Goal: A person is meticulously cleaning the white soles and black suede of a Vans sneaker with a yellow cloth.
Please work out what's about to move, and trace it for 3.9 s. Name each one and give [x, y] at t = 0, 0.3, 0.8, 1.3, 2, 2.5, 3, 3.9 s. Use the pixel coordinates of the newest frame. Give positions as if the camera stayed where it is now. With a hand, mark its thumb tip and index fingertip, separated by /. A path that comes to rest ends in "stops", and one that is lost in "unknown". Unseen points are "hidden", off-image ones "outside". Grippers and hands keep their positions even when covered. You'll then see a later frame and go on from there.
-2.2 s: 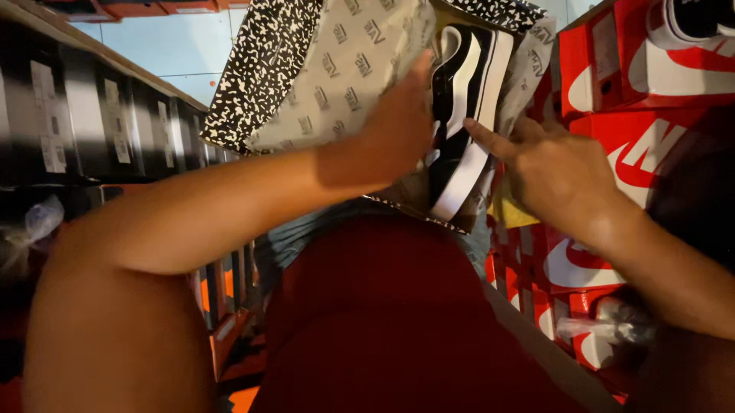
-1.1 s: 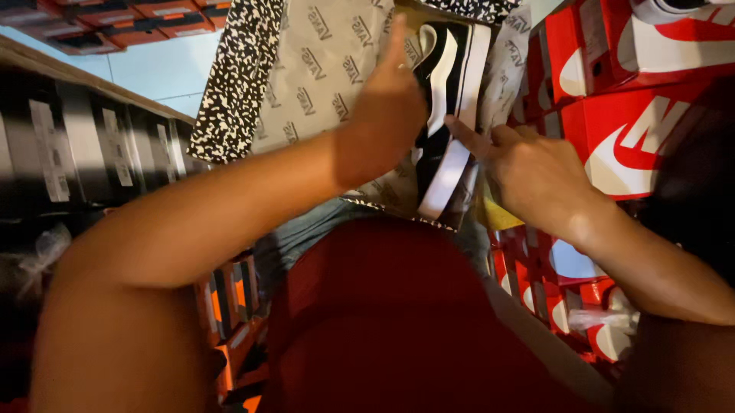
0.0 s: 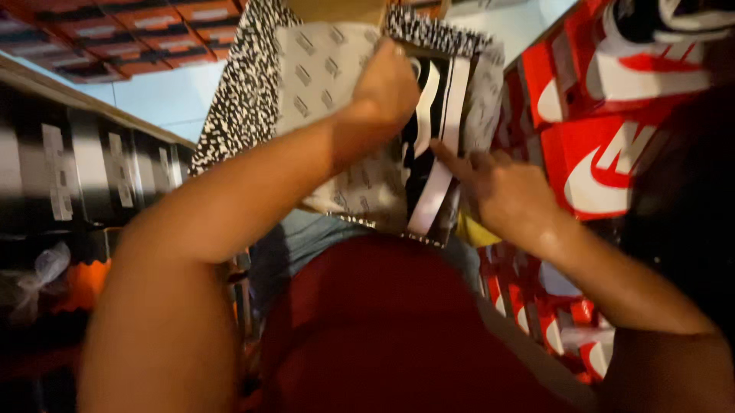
yellow cloth: [478, 231] [477, 231] [485, 235] [498, 188] [450, 199] [489, 174] [588, 87] [497, 271]
black and white Vans sneaker: [664, 23] [664, 23] [664, 23] [664, 23] [664, 23] [664, 23] outside [453, 48]
black and white Vans sneaker: [434, 140] [434, 140] [434, 140] [438, 140] [418, 133] [409, 130] [423, 111] hidden
black and white speckled shoebox: [350, 126] [350, 126] [350, 126] [348, 118] [336, 91] [321, 100] [297, 85] [297, 85]
Vans printed tissue paper: [327, 92] [325, 97] [322, 96] [292, 78] stops
left hand: [406, 105]/[396, 93] [397, 179]/[384, 110] [407, 167]/[393, 147] [467, 160]/[405, 81] [432, 165]/[427, 75] [412, 156]/[393, 66] [428, 230]/[443, 195] [396, 110]/[461, 71]
right hand: [477, 188]/[438, 146] [474, 189]/[437, 147] [481, 194]/[442, 145] [491, 155]/[492, 115] [456, 177]/[465, 129] [494, 142]/[490, 107] [614, 28]/[644, 15] [512, 234]/[521, 204]

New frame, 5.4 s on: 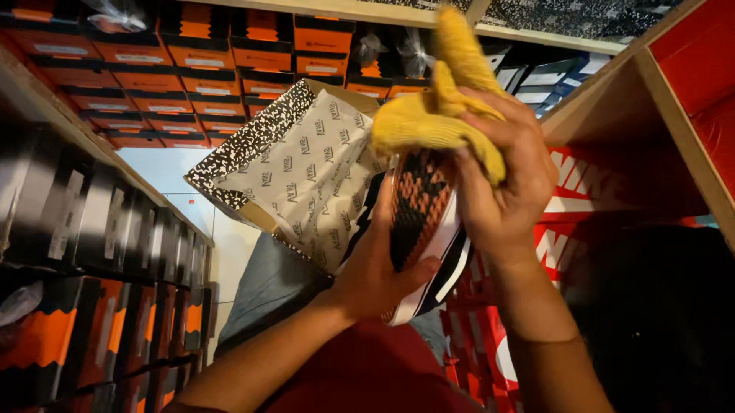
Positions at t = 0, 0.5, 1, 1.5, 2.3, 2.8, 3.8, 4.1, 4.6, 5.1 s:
yellow cloth: [448, 109] [591, 159] [446, 131] [479, 122] [507, 139] [491, 151] [381, 212] [375, 238] [365, 204] [428, 234]
black and white Vans sneaker: [431, 224] [401, 162] [402, 175] [416, 186] [431, 179] [419, 174] [345, 142] [314, 131] [228, 123] [322, 126]
left hand: [435, 265]/[393, 180] [397, 217]/[350, 149] [410, 231]/[355, 152] [416, 243]/[371, 168] [430, 256]/[373, 165] [422, 245]/[365, 161] [356, 198]/[295, 149] [326, 183]/[273, 141] [228, 170]/[192, 143] [318, 168]/[310, 149]
right hand: [458, 149]/[463, 130] [632, 181]/[674, 159] [466, 175]/[448, 141] [495, 163]/[464, 126] [498, 152]/[498, 144] [491, 160]/[483, 153] [377, 253]/[364, 225] [382, 295]/[379, 240] [379, 230]/[361, 206] [463, 215]/[406, 177]

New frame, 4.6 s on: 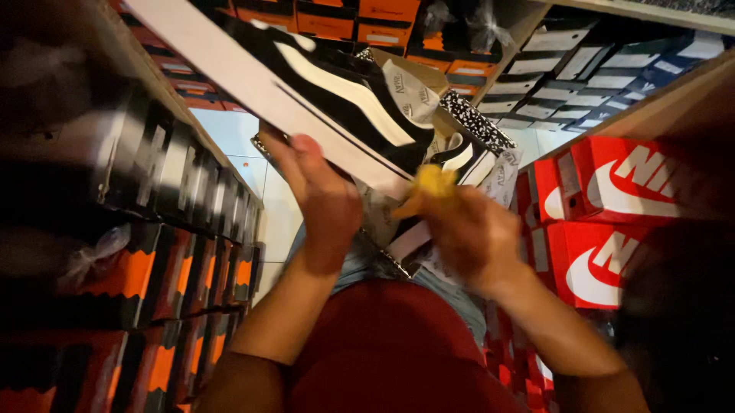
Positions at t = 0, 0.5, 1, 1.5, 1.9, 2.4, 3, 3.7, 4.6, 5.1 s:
yellow cloth: [430, 187] [493, 226] [538, 177] [604, 160] [534, 142] [588, 129] [693, 140] [667, 115] [608, 141] [604, 152]
black and white Vans sneaker: [304, 92] [394, 102] [472, 97] [512, 166] [473, 140] [458, 131] [499, 144] [511, 172] [481, 177] [482, 184]
left hand: [304, 139]/[269, 110] [388, 145]/[377, 125] [439, 94]/[488, 85] [483, 173]/[513, 183] [443, 145]/[471, 133] [420, 129]/[459, 122] [472, 188]/[462, 86] [507, 210]/[514, 126] [461, 207]/[515, 143] [463, 208]/[513, 151]
right hand: [440, 215]/[426, 189] [537, 210]/[476, 163] [477, 232]/[513, 208] [576, 175]/[617, 170] [521, 166]/[528, 131] [569, 170]/[558, 137] [711, 168]/[684, 182] [637, 168]/[629, 150] [581, 158]/[587, 141] [570, 163]/[590, 154]

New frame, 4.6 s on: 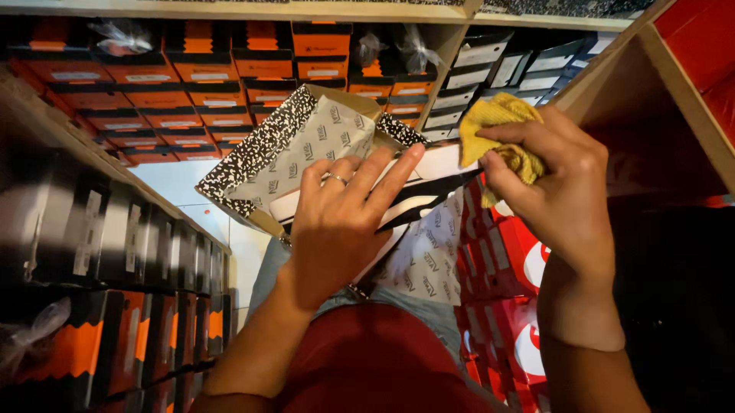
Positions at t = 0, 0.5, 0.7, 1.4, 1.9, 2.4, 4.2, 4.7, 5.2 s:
yellow cloth: [502, 140] [504, 149] [521, 134] [402, 166] [425, 196] [459, 197] [593, 132] [565, 156] [565, 156]
black and white Vans sneaker: [402, 189] [405, 195] [403, 188] [337, 135] [352, 143] [428, 130] [190, 153] [365, 152] [414, 146]
left hand: [393, 220]/[420, 154] [396, 220]/[422, 161] [397, 234]/[413, 158] [329, 168]/[312, 125] [356, 149]/[320, 117] [411, 202]/[369, 104] [131, 178]/[86, 118] [348, 168]/[319, 120] [412, 197]/[376, 127]
right hand: [484, 157]/[485, 142] [478, 164]/[492, 153] [505, 149]/[504, 132] [395, 221]/[392, 205] [447, 197]/[425, 175] [436, 224]/[428, 184] [577, 142]/[613, 120] [497, 193]/[501, 147] [428, 206]/[420, 143]

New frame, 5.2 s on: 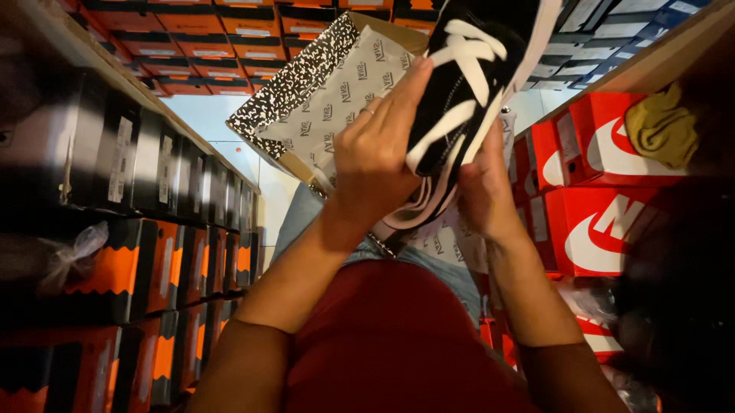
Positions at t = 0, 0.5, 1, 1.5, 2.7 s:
black and white Vans sneaker: [471, 98] [466, 100] [455, 102] [461, 100] [510, 90]
left hand: [461, 161]/[428, 70] [415, 143]/[456, 107] [432, 170]/[453, 164] [438, 189]/[433, 196] [417, 226]/[421, 209]
right hand: [477, 172]/[476, 94] [481, 167]/[463, 103] [461, 166]/[449, 114] [463, 172]/[460, 108] [511, 160]/[494, 118]

